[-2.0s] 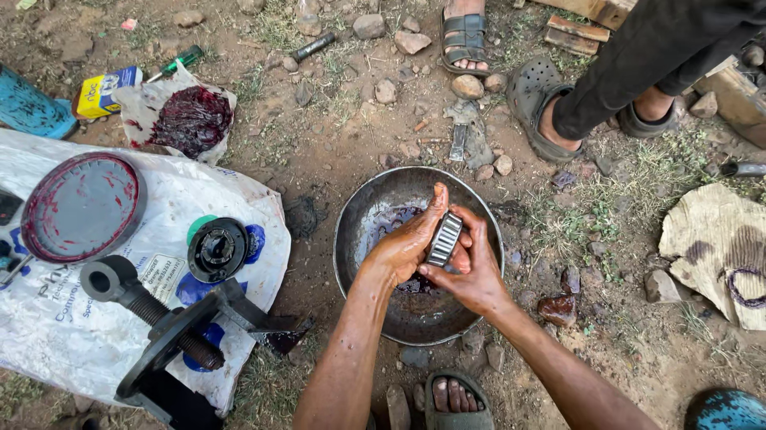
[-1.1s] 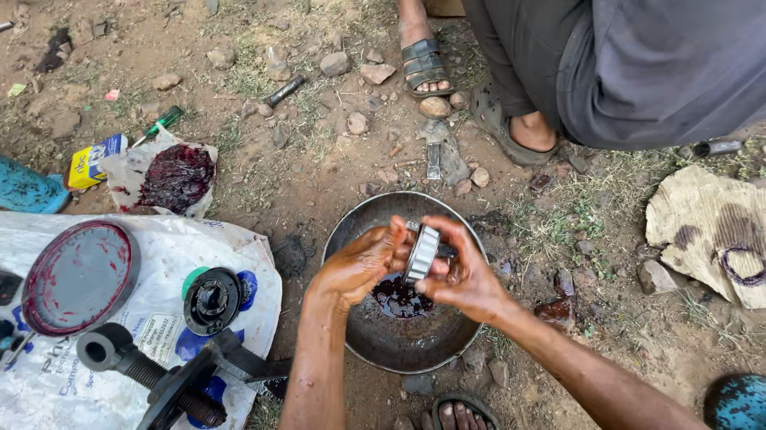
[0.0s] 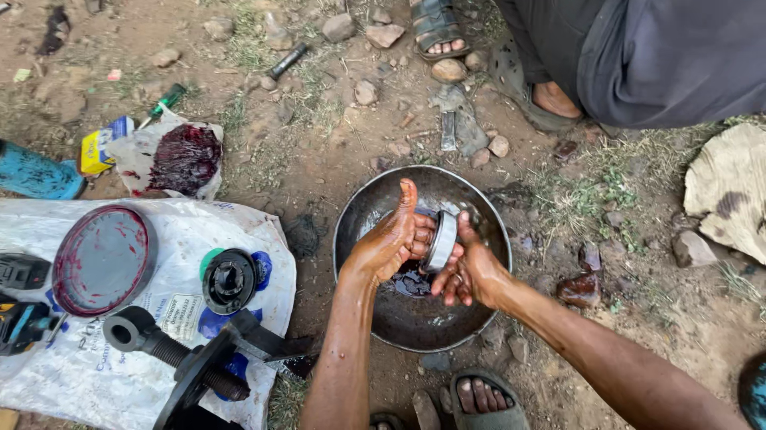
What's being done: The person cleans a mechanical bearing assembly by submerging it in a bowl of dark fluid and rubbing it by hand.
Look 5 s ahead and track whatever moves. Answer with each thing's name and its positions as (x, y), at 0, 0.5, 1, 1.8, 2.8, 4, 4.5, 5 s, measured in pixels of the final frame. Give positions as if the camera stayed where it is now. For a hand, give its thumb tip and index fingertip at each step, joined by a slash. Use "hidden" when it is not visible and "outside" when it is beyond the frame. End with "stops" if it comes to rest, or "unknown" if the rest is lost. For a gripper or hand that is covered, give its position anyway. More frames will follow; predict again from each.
steel tapered roller bearing: (440, 242) (446, 247) (434, 245) (439, 256) (432, 248) (423, 240) (434, 251) (434, 245)
right hand: (468, 217)/(432, 255) (438, 271)/(453, 219) (437, 285)/(456, 225) (439, 272)/(451, 221) (433, 285)/(449, 217) (450, 247)/(447, 232) (463, 234)/(448, 281) (455, 257)/(456, 211)

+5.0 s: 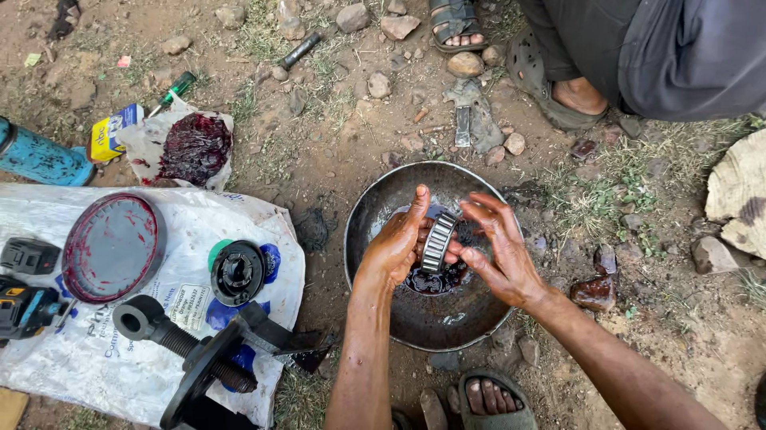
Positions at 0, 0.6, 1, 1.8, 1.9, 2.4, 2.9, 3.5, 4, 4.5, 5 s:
steel tapered roller bearing: (438, 241) (432, 240) (426, 240) (369, 252) (365, 255) (366, 258) (373, 268) (375, 271) (376, 267) (384, 265) (383, 264)
dark soaked cleaning rag: (432, 277) (432, 277) (432, 277) (435, 264) (430, 269) (392, 269) (375, 276) (339, 267) (311, 269) (342, 272) (334, 285)
left hand: (416, 192)/(447, 226) (411, 194)/(441, 233) (432, 225)/(439, 232) (356, 227)/(365, 228) (353, 232)/(361, 231) (349, 234)/(360, 237) (351, 246)/(361, 248) (354, 253)/(364, 253) (355, 250)/(365, 250) (364, 244)/(374, 246) (364, 244)/(377, 244)
right hand: (459, 254)/(461, 207) (459, 258)/(456, 246) (460, 263)/(448, 225) (442, 235)/(442, 202) (431, 254)/(432, 217) (427, 261)/(414, 232) (407, 272)/(397, 239) (401, 268)/(388, 234) (415, 253)/(399, 244) (413, 264)/(398, 233) (415, 264)/(401, 227)

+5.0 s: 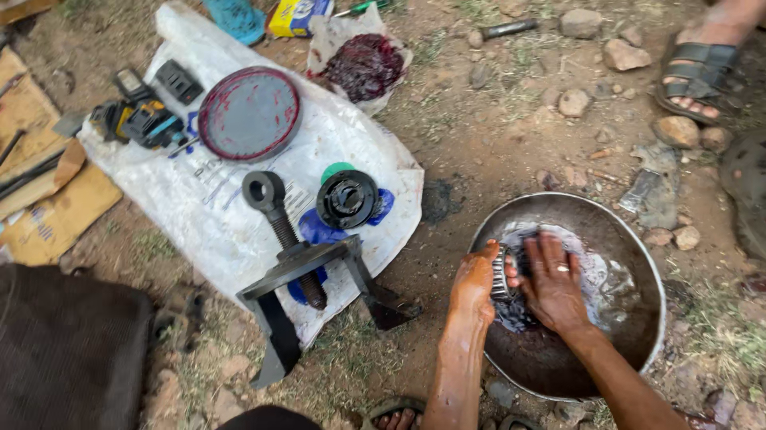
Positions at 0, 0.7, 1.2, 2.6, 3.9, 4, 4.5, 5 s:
steel tapered roller bearing: (500, 271) (520, 262) (531, 257) (587, 296) (584, 301) (588, 296) (580, 304) (587, 294)
dark soaked cleaning rag: (522, 284) (551, 284) (631, 288) (615, 317) (607, 283) (607, 281) (600, 269) (608, 268)
left hand: (494, 242)/(505, 249) (511, 228)/(519, 236) (508, 233)/(521, 229) (562, 272)/(569, 274) (558, 261)/(579, 276) (561, 271)/(589, 294) (544, 278)/(574, 319) (543, 269)/(579, 311)
right hand: (520, 286)/(529, 244) (563, 283)/(566, 257) (640, 245)/(627, 246) (586, 276)/(597, 304) (586, 305)/(579, 283) (592, 280)/(582, 264) (589, 258)/(577, 250) (598, 278)/(575, 257)

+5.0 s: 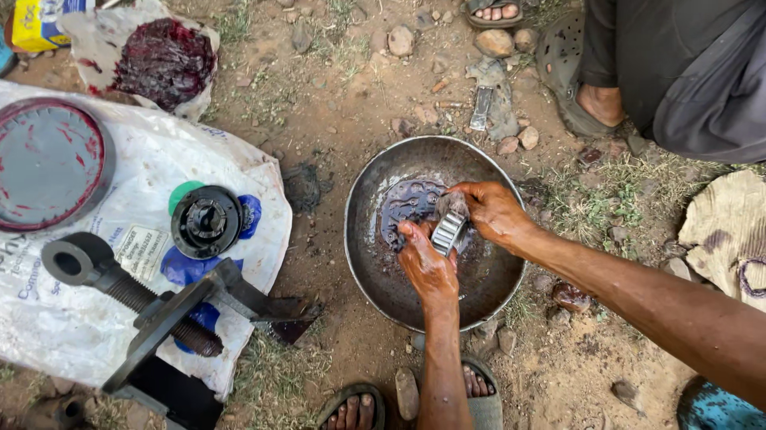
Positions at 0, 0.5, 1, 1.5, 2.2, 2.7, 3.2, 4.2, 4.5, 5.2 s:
steel tapered roller bearing: (448, 233) (423, 224) (405, 218) (397, 226) (403, 235) (404, 228) (401, 228) (415, 241) (415, 241) (423, 238)
dark soaked cleaning rag: (454, 204) (438, 195) (441, 212) (445, 223) (430, 256) (428, 232) (427, 259) (425, 245) (419, 247) (446, 242)
left hand: (404, 227)/(449, 248) (419, 216)/(432, 225) (406, 222)/(416, 221) (400, 218)/(409, 226) (401, 221)/(412, 234) (403, 223)/(412, 223) (402, 225)/(412, 228) (374, 235)/(398, 236) (373, 234)/(400, 241) (392, 233)/(407, 231)
right hand: (461, 210)/(438, 199) (439, 226)/(427, 190) (452, 217)/(445, 191) (460, 208)/(444, 191) (443, 251)/(421, 239) (442, 237)/(409, 218) (438, 257)/(408, 252) (416, 225)/(411, 216) (411, 220)/(408, 227) (428, 193)/(439, 223)

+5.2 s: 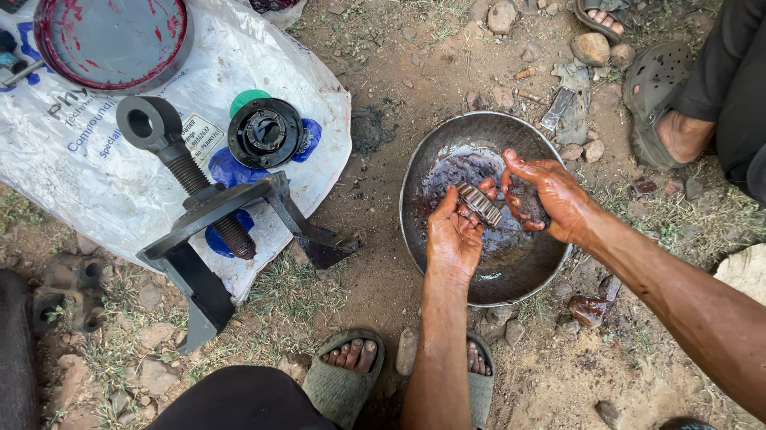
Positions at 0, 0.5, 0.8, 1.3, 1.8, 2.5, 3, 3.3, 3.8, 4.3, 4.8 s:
steel tapered roller bearing: (480, 204) (461, 219) (476, 214) (463, 204) (476, 201) (471, 201) (473, 201) (469, 200) (485, 200) (496, 194) (498, 191)
dark soaked cleaning rag: (527, 203) (506, 227) (516, 224) (541, 219) stops
left hand: (451, 191)/(466, 193) (455, 196)/(466, 206) (476, 177)/(489, 208) (494, 146)/(481, 174) (507, 148)/(489, 181) (495, 154)/(483, 201) (498, 154)/(480, 184) (501, 149)/(489, 198) (505, 148)/(494, 203) (514, 152)/(498, 195) (513, 148)/(506, 195)
right hand: (509, 157)/(507, 191) (491, 237)/(485, 204) (470, 248)/(480, 178) (481, 188)/(472, 181) (488, 187)/(490, 181) (495, 179)/(477, 192) (497, 185)/(485, 182) (494, 182)/(471, 209) (497, 192)/(501, 180) (485, 211)/(517, 182) (503, 206)/(521, 177)

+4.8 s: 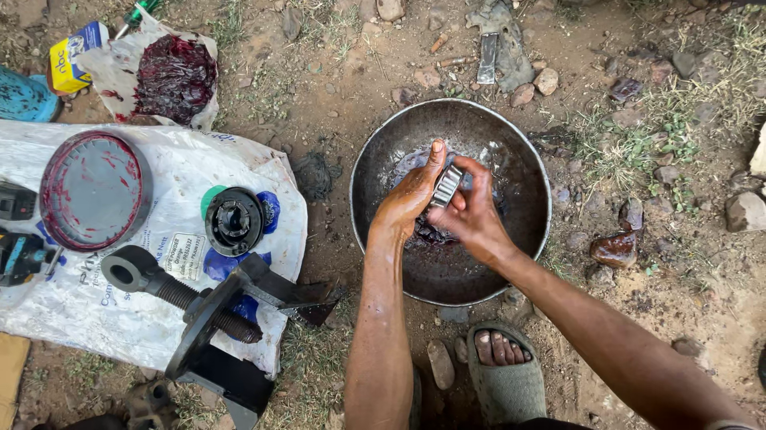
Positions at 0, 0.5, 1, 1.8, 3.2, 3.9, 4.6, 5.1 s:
steel tapered roller bearing: (445, 188) (446, 188) (445, 194) (457, 177) (458, 177) (453, 189) (457, 185) (448, 188)
left hand: (436, 145)/(463, 184) (437, 148)/(460, 188) (443, 152)/(461, 197) (449, 132)/(468, 181) (449, 138)/(469, 185) (448, 140)/(469, 191) (450, 145)/(474, 188) (443, 137)/(470, 182)
right hand: (448, 203)/(466, 162) (445, 215)/(467, 174) (444, 224)/(459, 183) (453, 197)/(476, 158) (445, 207)/(469, 162) (460, 181)/(477, 182) (450, 194)/(471, 175) (460, 169)/(472, 181)

